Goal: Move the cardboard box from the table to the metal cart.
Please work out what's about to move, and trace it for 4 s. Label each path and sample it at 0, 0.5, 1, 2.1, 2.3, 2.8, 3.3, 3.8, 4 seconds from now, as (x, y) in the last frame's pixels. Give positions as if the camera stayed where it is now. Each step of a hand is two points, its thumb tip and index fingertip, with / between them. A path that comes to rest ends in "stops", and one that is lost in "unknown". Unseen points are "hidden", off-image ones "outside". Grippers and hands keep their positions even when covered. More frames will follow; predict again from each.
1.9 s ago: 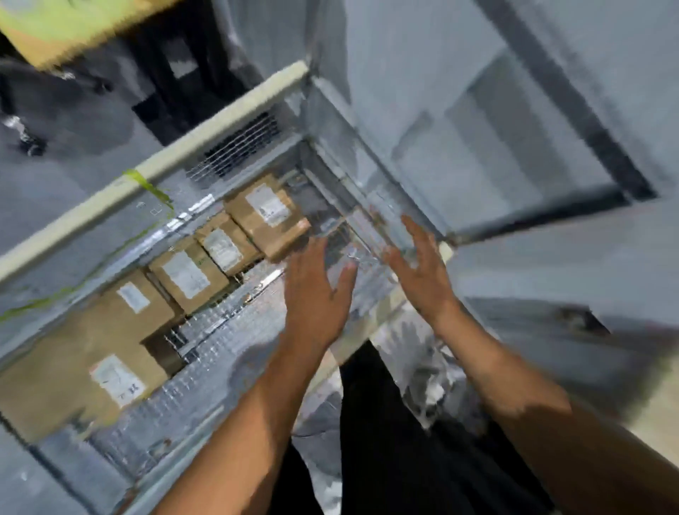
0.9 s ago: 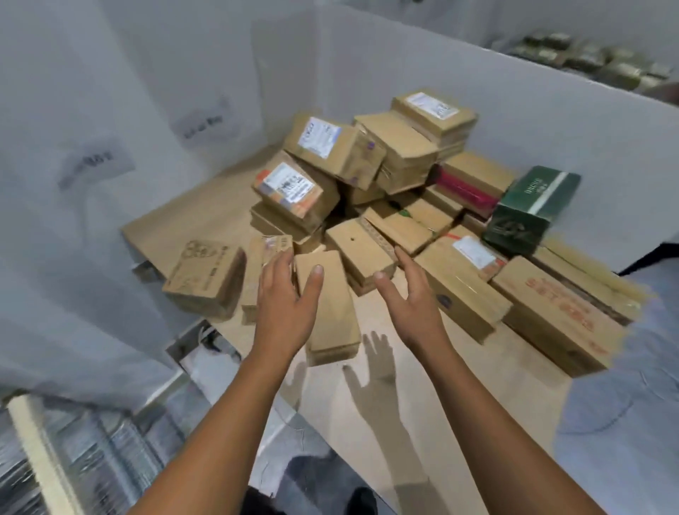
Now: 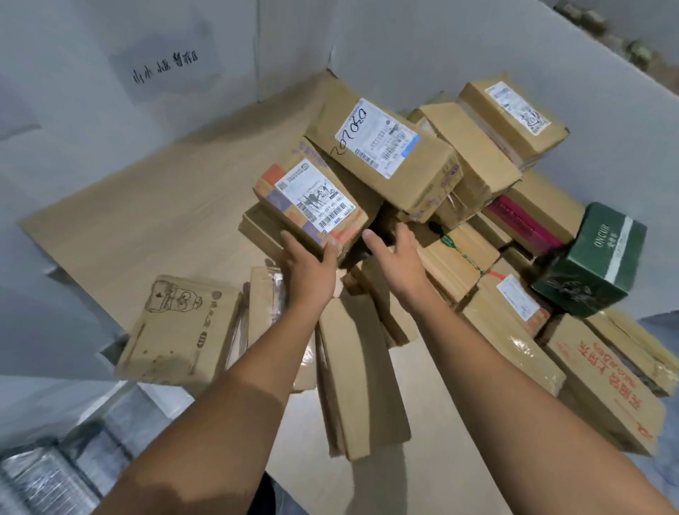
cardboard box with orange and purple pattern: (316, 202) (312, 197) (326, 291) outside outside outside outside outside outside
left hand: (332, 237)/(282, 230) (319, 225)/(280, 215) (327, 342)/(279, 317) outside outside outside outside outside outside
right hand: (366, 230)/(380, 227) (357, 219)/(370, 213) (406, 333)/(402, 320) outside outside outside outside outside outside

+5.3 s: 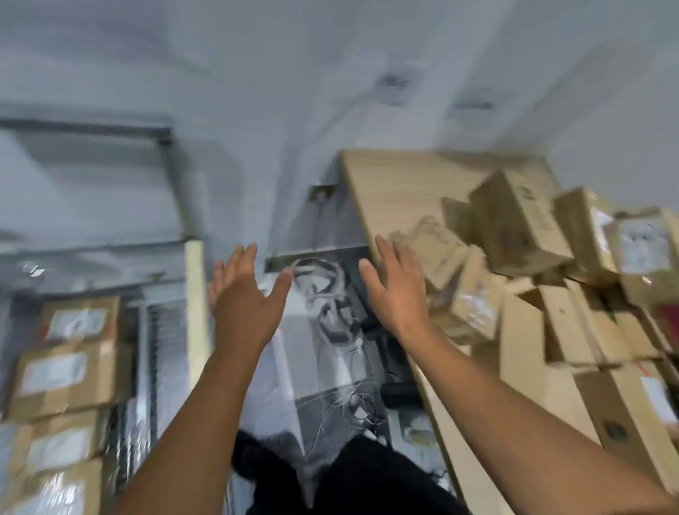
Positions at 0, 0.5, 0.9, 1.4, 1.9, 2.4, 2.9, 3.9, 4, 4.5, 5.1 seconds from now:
long cardboard box with Douyin logo: (518, 221) (518, 221) (518, 221) (525, 220) (519, 223) (485, 217) (168, 346) (105, 342) (129, 332) (165, 299) (165, 301)
left hand: (284, 269)/(250, 245) (608, 394)/(569, 340) (618, 372)/(584, 325) (568, 230)/(527, 204) (553, 232)/(524, 210) (528, 250)/(493, 219) (172, 386)/(115, 375) (96, 348)/(71, 365) (119, 338)/(98, 354) (166, 300)/(153, 324) (161, 305)/(144, 324)
right hand: (363, 259)/(379, 235) (647, 431)/(652, 405) (675, 415)/(669, 388) (599, 261)/(601, 258) (579, 226)/(569, 229) (542, 248)/(546, 221) (208, 384)/(199, 319) (149, 288)/(132, 274) (158, 281)/(140, 268) (161, 277)/(140, 263) (160, 277)/(143, 264)

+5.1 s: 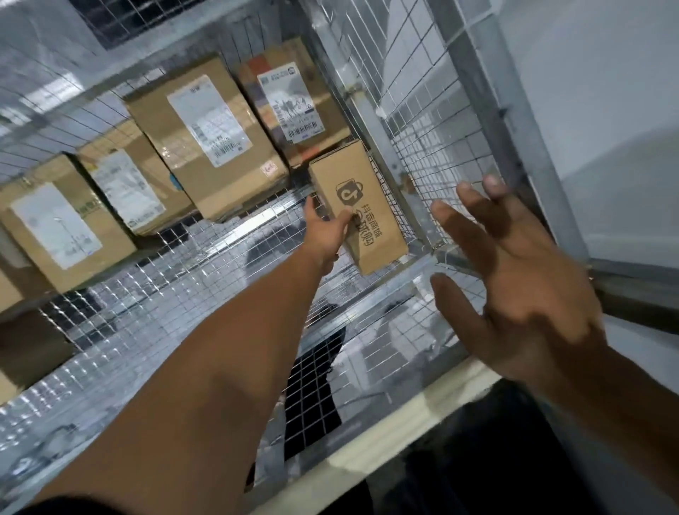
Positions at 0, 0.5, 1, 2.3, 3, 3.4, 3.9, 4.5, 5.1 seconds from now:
small cardboard box with shiny clear tape: outside outside outside outside hidden hidden hidden (299, 244) (309, 240)
left hand: (351, 212)/(312, 196) (402, 438)/(368, 280) unknown
right hand: (436, 267)/(444, 198) outside/(611, 400) unknown

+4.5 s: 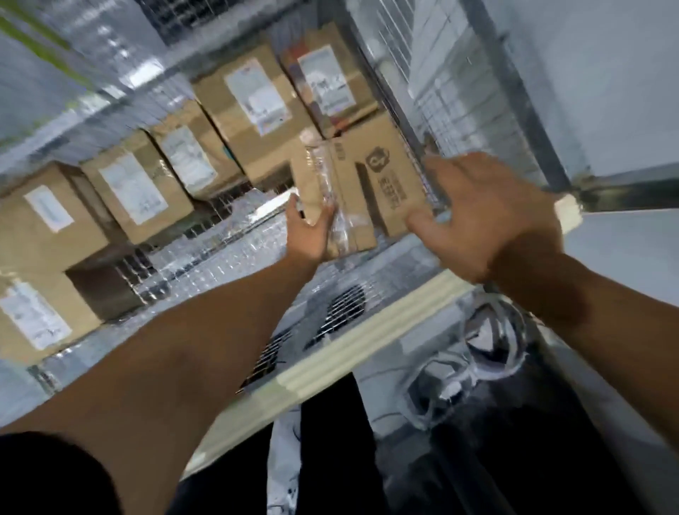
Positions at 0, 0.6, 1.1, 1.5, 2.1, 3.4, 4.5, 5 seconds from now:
square cardboard box with cartoon print: outside outside outside outside outside hidden (292, 223) (301, 232)
left hand: (334, 208)/(306, 198) (339, 199)/(310, 204) (400, 313)/(386, 250) unknown
right hand: (405, 202)/(429, 158) (417, 194)/(456, 144) (669, 475)/(673, 402) unknown

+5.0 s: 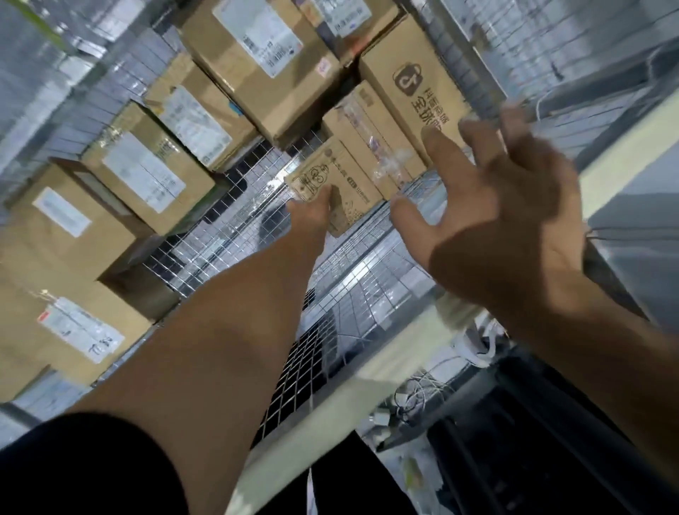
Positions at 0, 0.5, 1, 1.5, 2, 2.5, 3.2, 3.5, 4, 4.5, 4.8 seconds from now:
plain long cardboard box: outside outside outside outside outside hidden (236, 238) (274, 217) (279, 212) (275, 219) (257, 228)
left hand: (333, 190)/(306, 201) (622, 450)/(489, 263) outside outside unknown

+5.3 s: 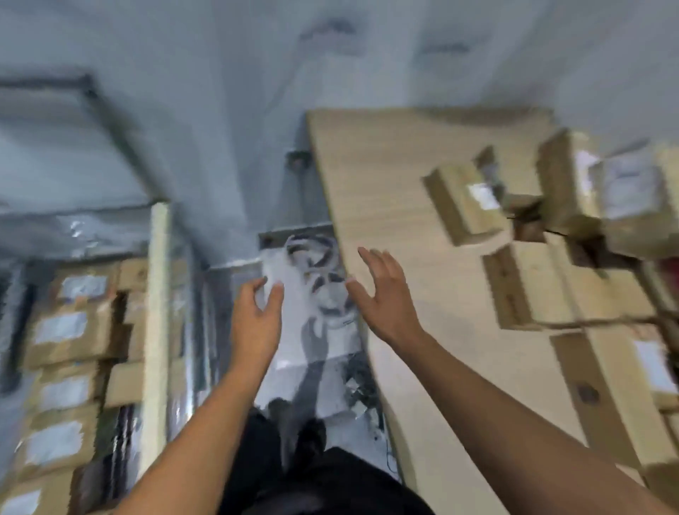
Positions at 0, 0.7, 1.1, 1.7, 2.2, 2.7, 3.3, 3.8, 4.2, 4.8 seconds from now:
taped cardboard box with small red-and-white label: (467, 202) (477, 195) (459, 198) (248, 241) outside (91, 448) (149, 410) (124, 422) stops
left hand: (277, 282)/(267, 276) (495, 219)/(491, 196) (463, 224)/(461, 211) (247, 265)/(210, 249) outside (72, 463)/(63, 482) (150, 415)/(135, 430) (81, 446)/(79, 453) outside (399, 280)/(379, 256)
right hand: (350, 279)/(361, 252) (530, 214)/(537, 213) (491, 200)/(491, 204) (278, 259)/(285, 222) (3, 490)/outside (102, 405)/(100, 389) (152, 397)/(138, 390) (87, 392)/(82, 375) (62, 402)/(73, 360) (456, 298)/(477, 270)

